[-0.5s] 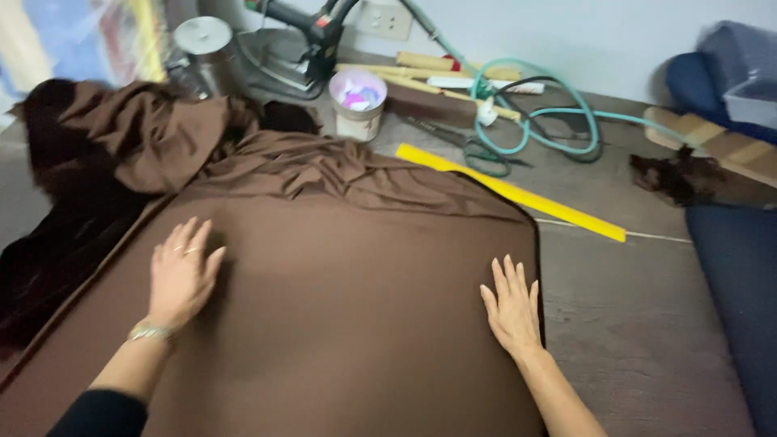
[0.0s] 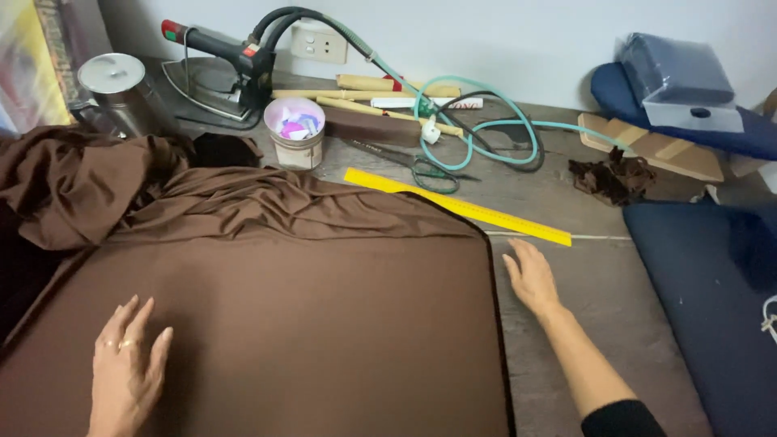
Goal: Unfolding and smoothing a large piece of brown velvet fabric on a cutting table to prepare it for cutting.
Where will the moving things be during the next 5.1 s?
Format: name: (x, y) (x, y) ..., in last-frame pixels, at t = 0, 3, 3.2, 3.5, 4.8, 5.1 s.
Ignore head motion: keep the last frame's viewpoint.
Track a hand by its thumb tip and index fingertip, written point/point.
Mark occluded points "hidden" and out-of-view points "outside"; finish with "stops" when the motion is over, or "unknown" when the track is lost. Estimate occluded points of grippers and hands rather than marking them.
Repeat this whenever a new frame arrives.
yellow ruler: (458, 206) (440, 246) (439, 168) stops
left hand: (168, 337)/(150, 304) (406, 309)/(420, 304) (418, 248)/(414, 249) (369, 148)/(360, 141) (358, 146)/(354, 139) (359, 147)/(354, 139)
right hand: (507, 258)/(509, 241) (492, 175)/(493, 191) (473, 167)/(479, 184) (460, 171)/(476, 182) (383, 97)/(382, 98) (379, 94)/(378, 88)

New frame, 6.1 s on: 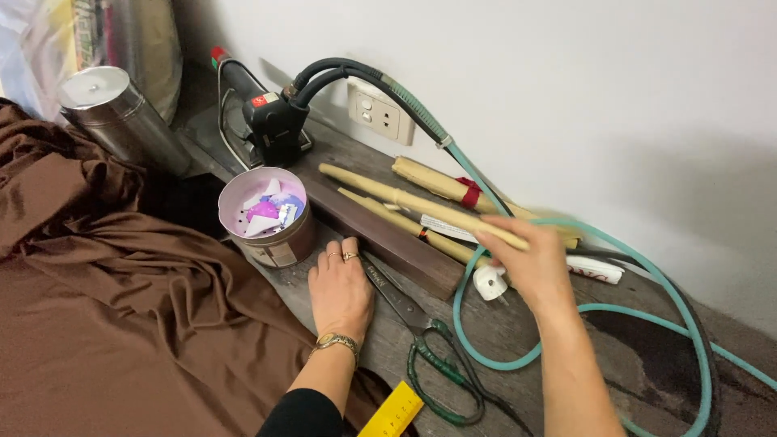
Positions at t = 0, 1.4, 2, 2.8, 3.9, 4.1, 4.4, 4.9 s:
thin tan paper roll tied with string: (419, 205) (442, 232) (443, 232) (442, 232) (427, 227) (435, 226) (436, 225) (437, 232)
right hand: (476, 237)/(482, 217) (510, 266)/(511, 253) (508, 268)/(510, 254) (504, 272)/(509, 255) (507, 261)/(496, 254) (519, 257)/(503, 258) (528, 255)/(512, 256) (551, 214)/(544, 217)

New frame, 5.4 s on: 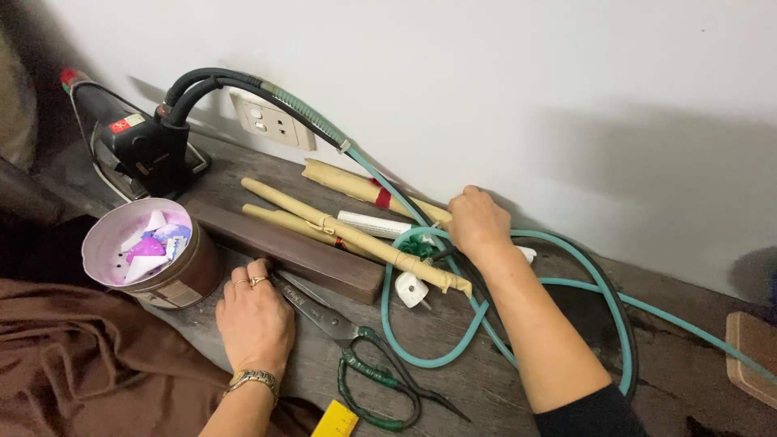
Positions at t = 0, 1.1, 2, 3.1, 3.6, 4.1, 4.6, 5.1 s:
thick tan paper roll with red ribbon: (398, 200) (426, 212) (431, 209) (418, 202) stops
white paper roll with red lettering and green tie: (435, 238) (435, 238) (435, 238) (439, 242) (443, 228) (468, 225) stops
right hand: (443, 221)/(458, 224) (492, 241)/(491, 239) (503, 232)/(533, 220) (478, 263)/(482, 252) (489, 249)/(502, 237) (542, 225)/(547, 241) (548, 223)/(546, 235) (547, 221)/(541, 237)

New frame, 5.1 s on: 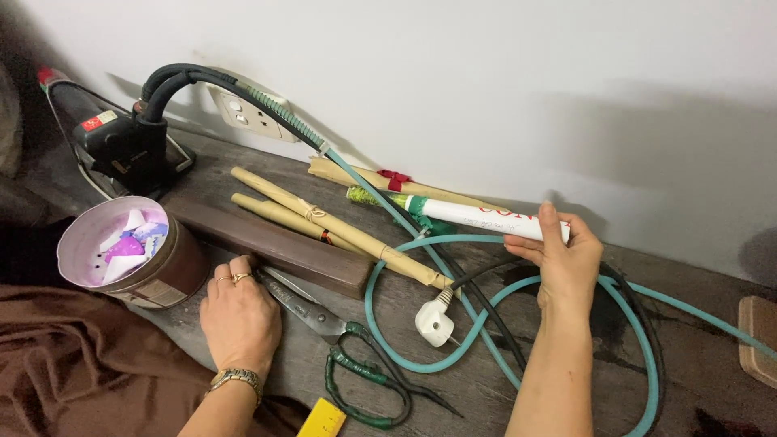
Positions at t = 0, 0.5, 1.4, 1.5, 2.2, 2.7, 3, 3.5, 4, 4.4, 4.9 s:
thin tan paper roll tied with string: (339, 228) (339, 228) (379, 213) (380, 211) (382, 211) (381, 216) (381, 218) (379, 220) (436, 203) (507, 197) (489, 199)
white paper roll with red lettering and green tie: (459, 212) (433, 216) stops
right hand: (545, 202)/(539, 219) (528, 217)/(559, 187) (459, 226)/(461, 212) (466, 224)/(468, 209) (472, 216)/(470, 219) (472, 220)/(469, 231) (470, 222)/(468, 235) (470, 220)/(468, 228) (526, 215)/(534, 207) (624, 213)/(614, 213) (596, 217)/(598, 219)

